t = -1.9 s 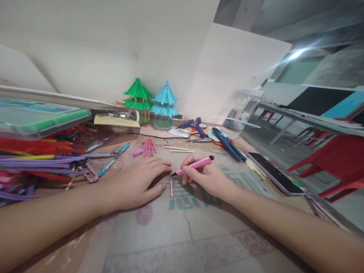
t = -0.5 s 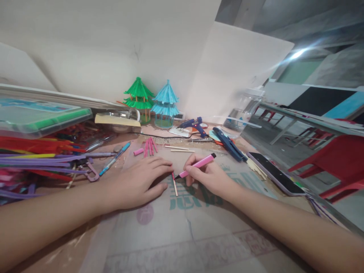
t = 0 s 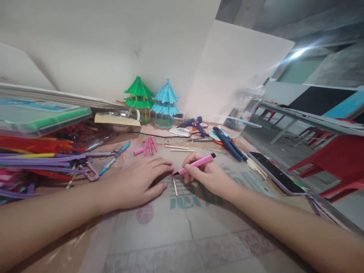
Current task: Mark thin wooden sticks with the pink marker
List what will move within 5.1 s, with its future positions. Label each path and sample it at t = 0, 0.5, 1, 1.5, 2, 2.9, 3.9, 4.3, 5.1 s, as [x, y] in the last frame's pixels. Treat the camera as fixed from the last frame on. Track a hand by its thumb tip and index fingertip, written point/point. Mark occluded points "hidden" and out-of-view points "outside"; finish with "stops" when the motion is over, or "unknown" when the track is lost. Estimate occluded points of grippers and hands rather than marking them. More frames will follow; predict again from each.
right hand: [180, 167]/[184, 169] [181, 168]/[186, 171] [182, 169]/[185, 172] [181, 170]/[186, 172] [185, 161]/[182, 164] [183, 165]/[185, 168] [182, 167]/[184, 172] [183, 170]/[186, 174] [182, 173]/[185, 175]

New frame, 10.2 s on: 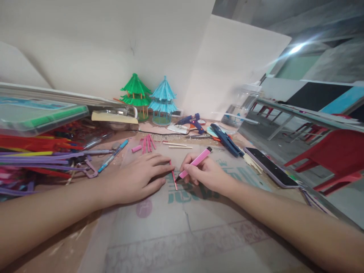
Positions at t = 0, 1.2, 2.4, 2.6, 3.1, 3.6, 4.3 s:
pink marker: [194, 164] [195, 162] [186, 180] [185, 178] [184, 176] [185, 177] [194, 162]
left hand: [165, 179]/[174, 169] [166, 179]/[175, 169] [163, 178]/[167, 175] [162, 179]/[167, 172] [161, 178]/[168, 166] [163, 176]/[170, 170] [164, 176]/[168, 170]
right hand: [180, 169]/[184, 172] [181, 166]/[183, 170] [174, 193]/[175, 184] [173, 190]/[172, 182] [172, 185]/[171, 180] [174, 185]/[171, 179] [179, 164]/[183, 166]

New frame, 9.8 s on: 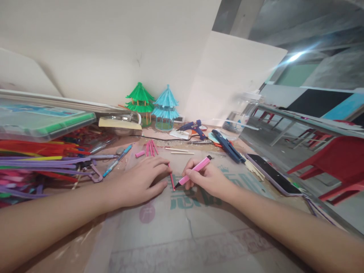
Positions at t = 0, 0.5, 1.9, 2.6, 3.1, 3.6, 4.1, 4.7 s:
right hand: [179, 173]/[185, 177] [179, 173]/[186, 176] [180, 175]/[186, 177] [182, 173]/[187, 176] [181, 173]/[186, 176] [180, 171]/[185, 175] [180, 171]/[185, 174] [181, 165]/[186, 170]

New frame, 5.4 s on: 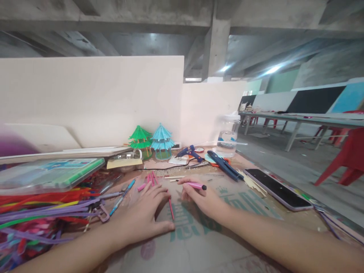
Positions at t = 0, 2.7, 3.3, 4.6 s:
pink marker: [194, 185] [192, 188] [193, 189] [190, 192]
thin wooden stick with pink coloring: [171, 209] [160, 184] stops
thin plain wooden stick: [175, 177] [175, 177] [175, 177] [175, 216]

